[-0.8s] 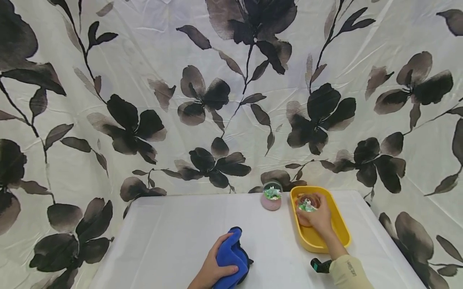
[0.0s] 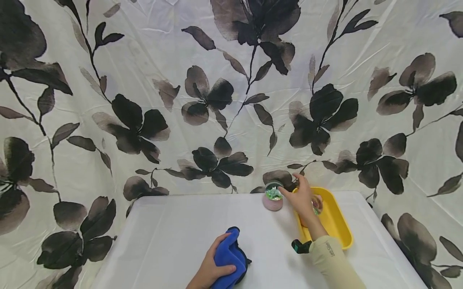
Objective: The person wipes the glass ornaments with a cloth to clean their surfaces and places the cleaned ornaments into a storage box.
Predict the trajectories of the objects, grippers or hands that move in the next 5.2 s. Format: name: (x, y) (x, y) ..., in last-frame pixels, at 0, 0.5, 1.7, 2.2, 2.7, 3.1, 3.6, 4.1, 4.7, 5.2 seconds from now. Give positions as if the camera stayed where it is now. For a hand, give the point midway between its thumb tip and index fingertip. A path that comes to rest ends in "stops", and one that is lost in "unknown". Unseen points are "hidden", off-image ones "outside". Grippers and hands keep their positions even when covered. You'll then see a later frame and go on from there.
blue cleaning cloth: (231, 258) (233, 260) (231, 257) (229, 253) (231, 247) (230, 246) (232, 251) (233, 251) (226, 254) (231, 254)
snow globe with pink base: (273, 197) (274, 196) (275, 195) (273, 192) (270, 213) (261, 239) (256, 253) (254, 246) (247, 251) (250, 250)
left hand: (226, 245) (228, 247) (226, 244) (224, 239) (225, 231) (226, 231) (233, 236) (232, 237) (226, 241) (236, 244)
right hand: (279, 180) (271, 191) (268, 200) (266, 198) (265, 216) (258, 239) (251, 252) (248, 246) (246, 257) (249, 254)

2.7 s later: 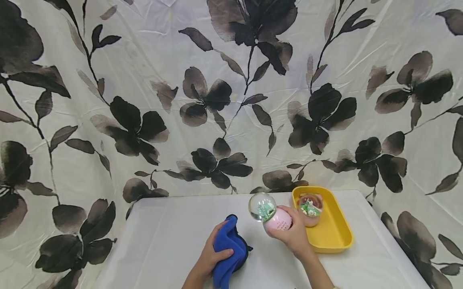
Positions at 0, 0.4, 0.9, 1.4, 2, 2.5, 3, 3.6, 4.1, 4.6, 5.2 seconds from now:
blue cleaning cloth: (231, 247) (230, 247) (232, 252) (233, 251) (226, 255) (231, 254) (236, 248) (229, 244) (231, 254) (234, 256) (230, 242)
snow globe with pink base: (270, 213) (261, 239) (256, 253) (254, 247) (247, 252) (250, 251) (255, 248) (247, 242) (249, 251) (253, 250) (248, 242)
left hand: (224, 232) (226, 232) (232, 237) (232, 238) (226, 242) (236, 245) (241, 243) (228, 228) (233, 236) (239, 246) (233, 229)
right hand: (265, 216) (258, 239) (251, 252) (248, 246) (246, 257) (249, 254) (254, 237) (249, 240) (245, 258) (250, 242) (247, 237)

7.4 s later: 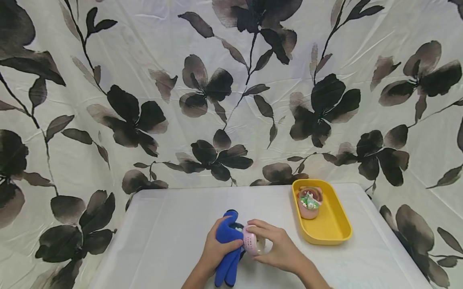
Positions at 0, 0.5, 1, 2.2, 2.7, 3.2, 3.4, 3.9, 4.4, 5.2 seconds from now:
snow globe with pink base: (246, 239) (251, 246) (252, 241) (249, 243) (250, 241) (242, 241) (241, 239) (246, 249) (246, 244) (244, 236)
left hand: (230, 226) (239, 243) (232, 229) (237, 239) (233, 231) (223, 222) (225, 223) (235, 241) (233, 237) (228, 223)
right hand: (242, 243) (250, 241) (251, 234) (244, 243) (249, 231) (243, 238) (239, 239) (239, 249) (245, 234) (244, 238)

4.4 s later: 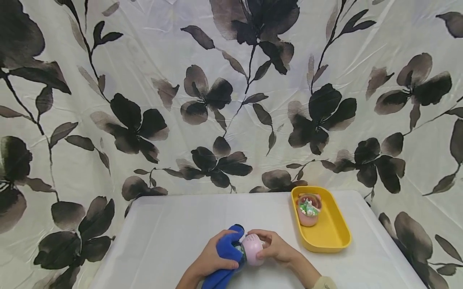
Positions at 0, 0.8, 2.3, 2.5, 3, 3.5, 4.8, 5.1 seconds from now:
blue cleaning cloth: (226, 254) (227, 244) (232, 251) (235, 252) (237, 254) (236, 255) (229, 253) (233, 255)
snow globe with pink base: (245, 250) (243, 243) (257, 248) (266, 242) (275, 238) (277, 234) (258, 244) (253, 248)
left hand: (232, 243) (227, 229) (232, 235) (232, 236) (231, 237) (229, 237) (223, 229) (229, 229)
right hand: (244, 241) (243, 244) (259, 241) (265, 238) (268, 231) (271, 223) (255, 239) (248, 245)

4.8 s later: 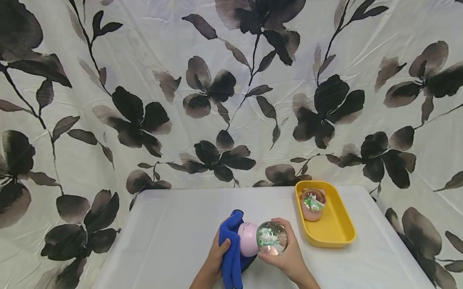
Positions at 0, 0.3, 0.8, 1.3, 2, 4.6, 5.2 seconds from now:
snow globe with pink base: (261, 239) (256, 243) (258, 241) (260, 246) (256, 242) (257, 249) (256, 247)
left hand: (226, 224) (232, 224) (234, 228) (239, 230) (236, 232) (240, 247) (241, 247)
right hand: (258, 234) (251, 240) (254, 238) (251, 248) (254, 241) stops

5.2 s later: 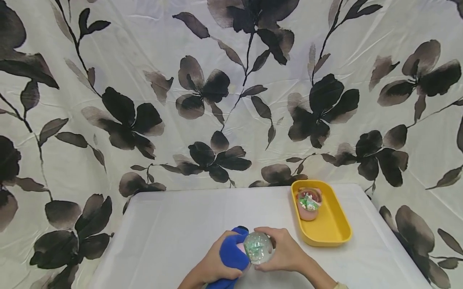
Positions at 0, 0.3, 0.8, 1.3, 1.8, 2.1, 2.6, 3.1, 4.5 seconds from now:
snow globe with pink base: (252, 250) (253, 246) (254, 254) (253, 245) (254, 251) (251, 249) (249, 248) (256, 248) (321, 221)
left hand: (237, 250) (236, 249) (235, 246) (234, 242) (236, 243) (232, 243) (231, 243) (229, 242) (221, 241)
right hand: (247, 244) (247, 242) (250, 246) (248, 240) (251, 244) (246, 240) (246, 236) (253, 232) (313, 206)

